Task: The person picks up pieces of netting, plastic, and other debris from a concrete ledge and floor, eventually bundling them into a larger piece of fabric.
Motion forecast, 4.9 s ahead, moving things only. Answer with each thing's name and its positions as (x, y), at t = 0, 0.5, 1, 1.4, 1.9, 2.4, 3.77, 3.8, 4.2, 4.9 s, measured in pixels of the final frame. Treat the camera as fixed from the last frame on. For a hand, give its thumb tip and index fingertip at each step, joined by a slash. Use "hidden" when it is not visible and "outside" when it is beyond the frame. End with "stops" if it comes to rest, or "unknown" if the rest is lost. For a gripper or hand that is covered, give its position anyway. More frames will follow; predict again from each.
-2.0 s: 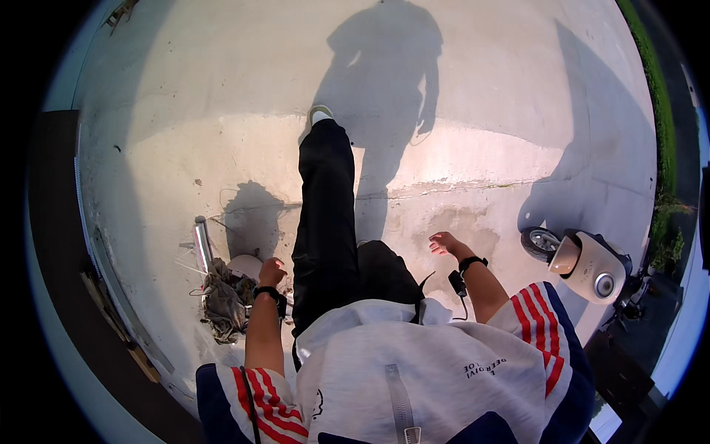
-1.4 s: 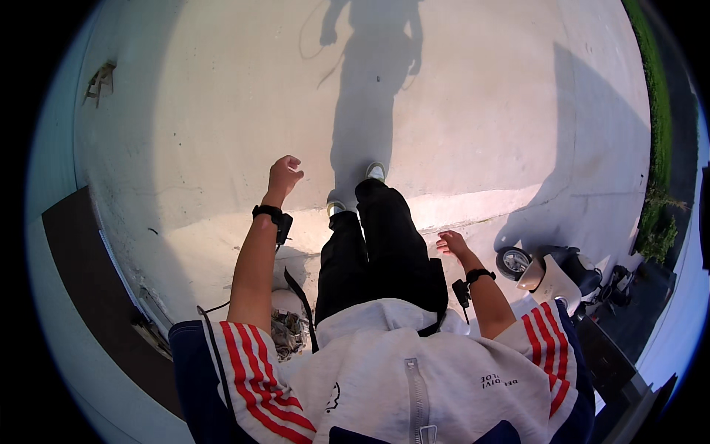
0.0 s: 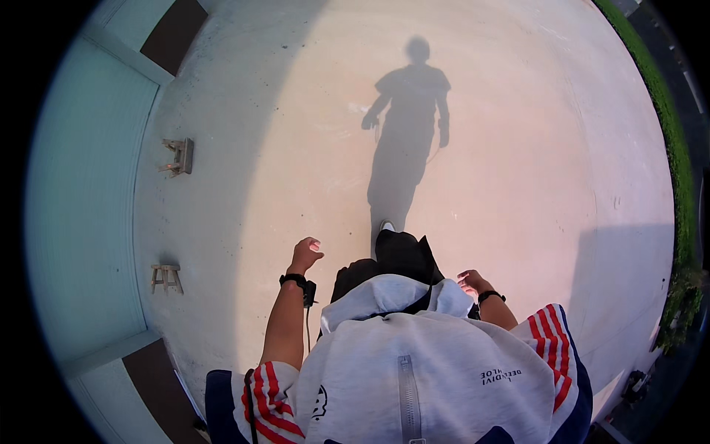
left hand: (323, 257)/(319, 247) (291, 301)/(288, 302) (292, 185)/(286, 184) (244, 199)/(242, 206) (287, 120)/(283, 119) (288, 199)/(284, 201) (318, 197)/(317, 199) (314, 196)/(313, 198) (288, 145)/(287, 144) (273, 224)/(272, 230)
right hand: (464, 276)/(458, 274) (420, 236)/(415, 232) (460, 291)/(456, 294) (418, 81)/(416, 83) (423, 180)/(422, 184) (406, 150)/(405, 153) (397, 145)/(397, 147) (395, 149)/(394, 151) (384, 196)/(385, 199) (381, 128)/(382, 127)

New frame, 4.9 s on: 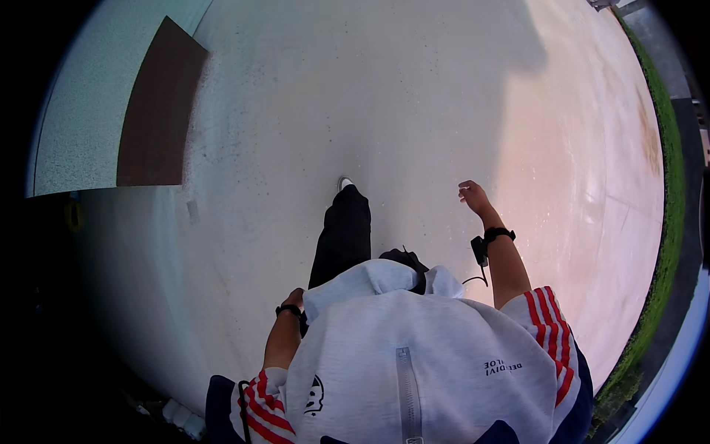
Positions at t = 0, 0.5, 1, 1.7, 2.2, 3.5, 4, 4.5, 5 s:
left hand: (306, 289)/(304, 293) (204, 230)/(203, 228) (297, 222)/(296, 225) (355, 232)/(354, 223) (455, 242)/(449, 246) (663, 248)/(659, 253) (685, 133)/(681, 137) (652, 61)/(654, 72) unknown
right hand: (459, 189)/(456, 184) (370, 301)/(370, 302) (406, 145)/(405, 145) (478, 286)/(476, 288) (557, 176)/(553, 175) (690, 223)/(687, 221) (691, 162)/(688, 163) unknown

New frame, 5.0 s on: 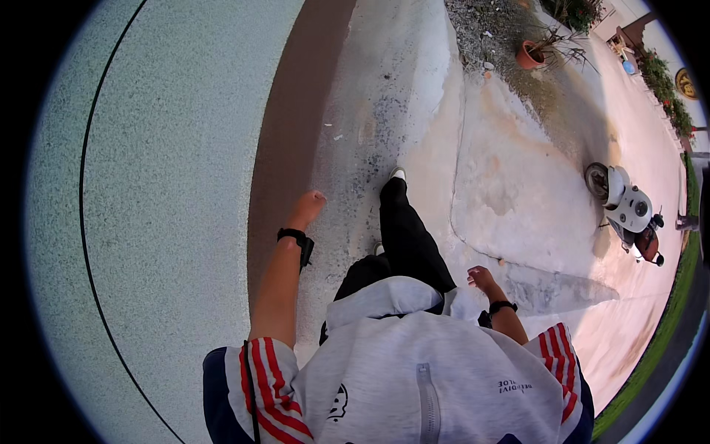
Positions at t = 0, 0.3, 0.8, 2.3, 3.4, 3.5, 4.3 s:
left hand: (324, 202)/(321, 204) (315, 132)/(312, 135) (326, 12)/(319, 18) outside outside outside unknown
right hand: (470, 273)/(467, 274) (463, 198)/(461, 202) (459, 12)/(457, 16) outside outside outside outside

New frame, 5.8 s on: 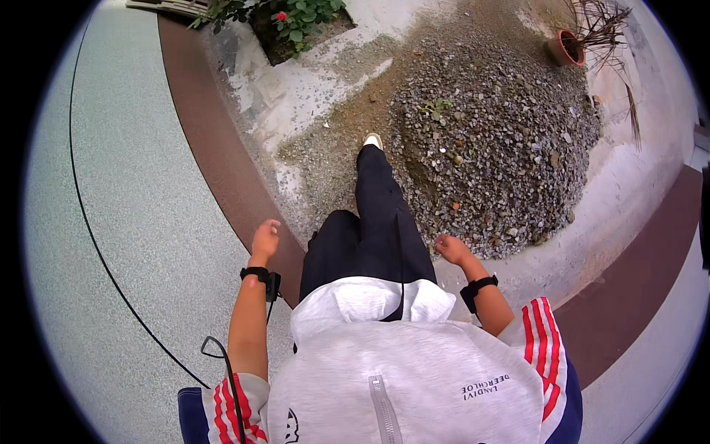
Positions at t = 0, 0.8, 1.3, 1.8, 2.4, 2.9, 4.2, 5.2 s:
left hand: (275, 229)/(278, 223) (302, 53)/(308, 58) outside outside outside outside outside unknown
right hand: (435, 240)/(436, 237) (436, 155)/(436, 159) (474, 68)/(467, 71) outside outside outside outside unknown

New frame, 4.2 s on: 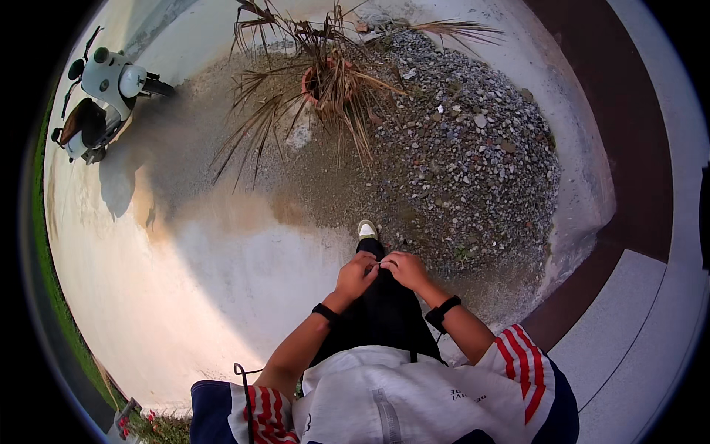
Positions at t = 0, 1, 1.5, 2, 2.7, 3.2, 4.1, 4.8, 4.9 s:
small white plastic scrap: (378, 263) (167, 172) (151, 83) hidden hidden outside (440, 58) (416, 18) (413, 17)
left hand: (375, 270)/(374, 263) (139, 166)/(141, 162) (130, 71)/(132, 71) outside outside outside (439, 39)/(442, 41) (418, 9)/(419, 10) (417, 9)/(418, 10)
right hand: (382, 264)/(383, 262) (144, 165)/(150, 165) (133, 72)/(138, 70) outside outside outside (438, 50)/(437, 52) (415, 9)/(416, 10) (414, 9)/(415, 9)

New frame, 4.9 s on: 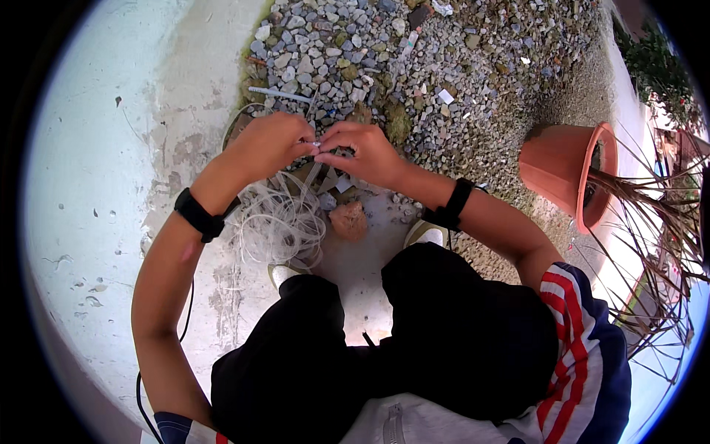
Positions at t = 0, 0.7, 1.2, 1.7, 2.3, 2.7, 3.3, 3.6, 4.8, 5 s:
small white plastic scrap: (316, 144) hidden hidden hidden (296, 132) (360, 91) (434, 64) (385, 79) (274, 113) (276, 107)
small white rectangular piece: (446, 97) (446, 97) (446, 97) (446, 97) (446, 97) (443, 78) (408, 75) (371, 96) hidden hidden
thin pale blue plastic strip: (280, 94) (280, 94) (280, 94) (280, 94) (280, 94) (280, 94) (280, 94) (280, 94) (286, 111) (290, 103)
right hand: (323, 159)/(320, 151) (305, 153)/(303, 148) (374, 130)/(374, 125) (297, 148)/(301, 142) (315, 130)/(314, 125) (444, 70)/(455, 59) (427, 55)/(430, 41) (395, 68)/(393, 53) (303, 121)/(294, 110) (349, 80)/(348, 62)

